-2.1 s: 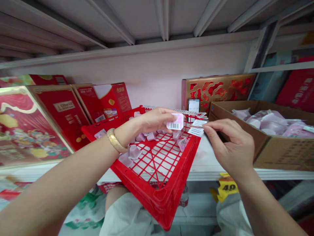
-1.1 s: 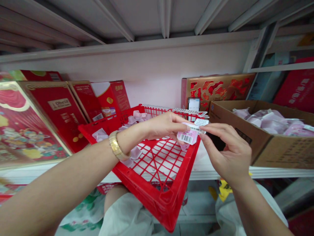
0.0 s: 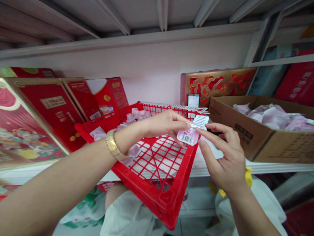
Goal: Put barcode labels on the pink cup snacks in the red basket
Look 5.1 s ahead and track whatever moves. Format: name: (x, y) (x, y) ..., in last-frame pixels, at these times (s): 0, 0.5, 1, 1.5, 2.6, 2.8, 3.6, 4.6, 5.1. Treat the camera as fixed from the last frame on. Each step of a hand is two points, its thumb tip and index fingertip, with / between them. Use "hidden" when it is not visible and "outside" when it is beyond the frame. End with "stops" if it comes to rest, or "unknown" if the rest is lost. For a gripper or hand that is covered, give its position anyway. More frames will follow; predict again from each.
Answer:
pink cup snack: (188, 135) (188, 135) (190, 130) (263, 130) hidden hidden hidden hidden hidden
pink cup snack: hidden hidden hidden hidden hidden hidden (166, 121) (177, 122) (177, 122)
white barcode label: (193, 127) (194, 126) (202, 122) (278, 123) hidden hidden hidden hidden hidden
left hand: (192, 129)/(198, 133) (192, 130)/(198, 134) (198, 123)/(198, 127) (278, 128)/(273, 123) unknown
right hand: (201, 142)/(196, 130) (202, 144)/(198, 132) (200, 147)/(205, 130) (268, 138)/(273, 127) (224, 126)/(222, 122) (215, 128)/(214, 125) (204, 131)/(203, 132) (206, 125)/(206, 128) (205, 123)/(204, 126)

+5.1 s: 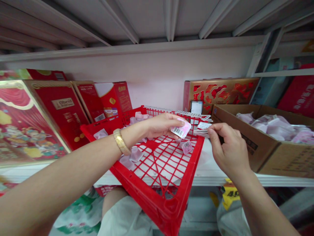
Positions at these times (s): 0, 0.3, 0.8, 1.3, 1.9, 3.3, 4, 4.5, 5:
pink cup snack: (181, 128) (181, 129) (183, 127) (184, 129) (184, 128) (233, 129) hidden hidden hidden
white barcode label: (202, 131) (198, 138) (206, 133) (192, 122) (198, 125) (245, 119) hidden hidden hidden
left hand: (185, 126)/(189, 127) (185, 127)/(189, 127) (185, 127)/(188, 127) (188, 127)/(191, 126) (189, 124)/(193, 124) (244, 125)/(241, 127) (271, 102)/(266, 91) (161, 128)/(163, 127) (152, 142)/(153, 139)
right hand: (209, 131)/(208, 134) (208, 137)/(207, 140) (215, 134)/(213, 135) (202, 129)/(199, 128) (195, 131)/(193, 122) (237, 138)/(239, 124) (284, 116)/(294, 106) (245, 129)/(243, 127) (209, 143)/(210, 137)

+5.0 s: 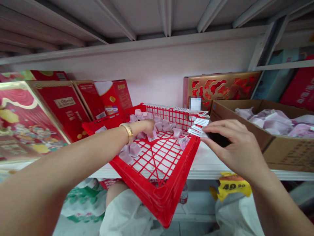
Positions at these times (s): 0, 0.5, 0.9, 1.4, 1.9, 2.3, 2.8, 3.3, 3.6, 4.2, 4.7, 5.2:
pink cup snack: (152, 135) (154, 136) (161, 131) (167, 124) (174, 123) (175, 130) (173, 134) (201, 146) (235, 162) (229, 168) (238, 168) (312, 98)
white barcode label: hidden (192, 132) (194, 131) (195, 132) (194, 125) (180, 124) (179, 126) (216, 139) (250, 153) (237, 159) (243, 160) outside
left hand: (151, 138)/(152, 135) (151, 140)/(155, 137) (157, 134)/(160, 132) (166, 127)/(169, 125) (174, 125)/(181, 122) (176, 135)/(185, 129) (178, 132)/(180, 133) (208, 144)/(215, 150) (238, 159)/(252, 168) (228, 165)/(246, 176) (240, 165)/(247, 162) (302, 101)/(303, 80)
right hand: (203, 138)/(204, 132) (199, 136)/(198, 135) (200, 134)/(197, 133) (202, 131)/(198, 132) (201, 127)/(198, 127) (189, 127)/(184, 125) (186, 130)/(181, 128) (224, 150)/(229, 131) (250, 157)/(245, 152) (241, 162)/(238, 161) (249, 165)/(245, 164) outside

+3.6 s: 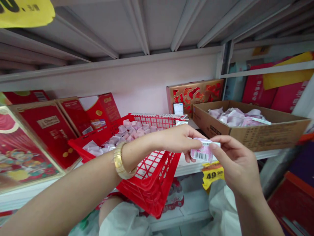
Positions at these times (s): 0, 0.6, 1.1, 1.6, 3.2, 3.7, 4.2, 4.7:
pink cup snack: (202, 151) (201, 158) (206, 157) (248, 99) hidden hidden hidden hidden
pink cup snack: hidden hidden hidden hidden (168, 146) (161, 125) (163, 127) (164, 132)
white barcode label: (210, 143) (205, 150) (209, 150) (258, 96) hidden hidden hidden hidden
white barcode label: hidden hidden hidden hidden (176, 133) (176, 133) (181, 126) (173, 127)
left hand: (202, 149)/(213, 153) (199, 156)/(212, 161) (205, 153)/(213, 151) (238, 102)/(239, 88) (166, 151)/(172, 146) (167, 129)/(168, 127) (166, 133)/(173, 126) (171, 132)/(177, 128)
right hand: (210, 146)/(209, 143) (207, 151)/(208, 152) (212, 152)/(211, 152) (251, 98)/(256, 97) (183, 138)/(182, 134) (181, 135)/(181, 137) (187, 129)/(185, 128) (180, 132)/(178, 131)

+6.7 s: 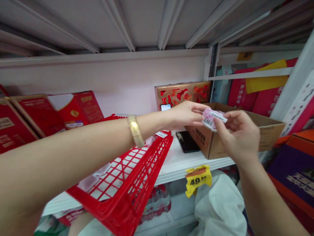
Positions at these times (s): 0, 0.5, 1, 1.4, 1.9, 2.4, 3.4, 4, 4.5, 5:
pink cup snack: (149, 142) (149, 142) (150, 142) (149, 144) (146, 125) (143, 120) (149, 130) (155, 145) (156, 146) (158, 148)
white barcode label: hidden (161, 136) (161, 136) (161, 136) (161, 136) (160, 134) (168, 135) (165, 140) stops
left hand: (206, 123)/(218, 113) (163, 113)/(167, 107) (148, 146)/(152, 142) (149, 154)/(148, 148) (146, 128)/(149, 119) (145, 122)/(145, 118) (150, 134)/(155, 129) (155, 151)/(162, 145) (157, 145)/(163, 145) (158, 147)/(166, 146)
right hand: (213, 119)/(220, 119) (211, 127)/(212, 122) (179, 142)/(177, 139) (174, 144)/(173, 141) (166, 143)/(164, 139) (162, 138)/(163, 139) (173, 137)/(173, 136) (169, 148)/(169, 149) (167, 152)/(170, 143) (164, 147)/(167, 146)

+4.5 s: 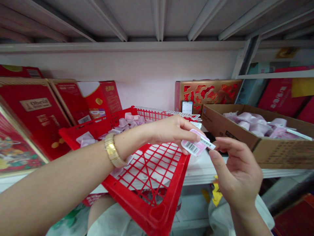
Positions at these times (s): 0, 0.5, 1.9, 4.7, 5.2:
pink cup snack: (195, 143) (196, 145) (225, 142) hidden hidden
white barcode label: (206, 142) (203, 139) (222, 139) hidden hidden
left hand: (199, 142)/(207, 143) (201, 145)/(209, 145) (223, 142)/(226, 135) unknown
right hand: (210, 151)/(214, 142) (207, 145)/(208, 145) (232, 146)/(231, 144) (224, 188)/(226, 186) (223, 189)/(226, 189)

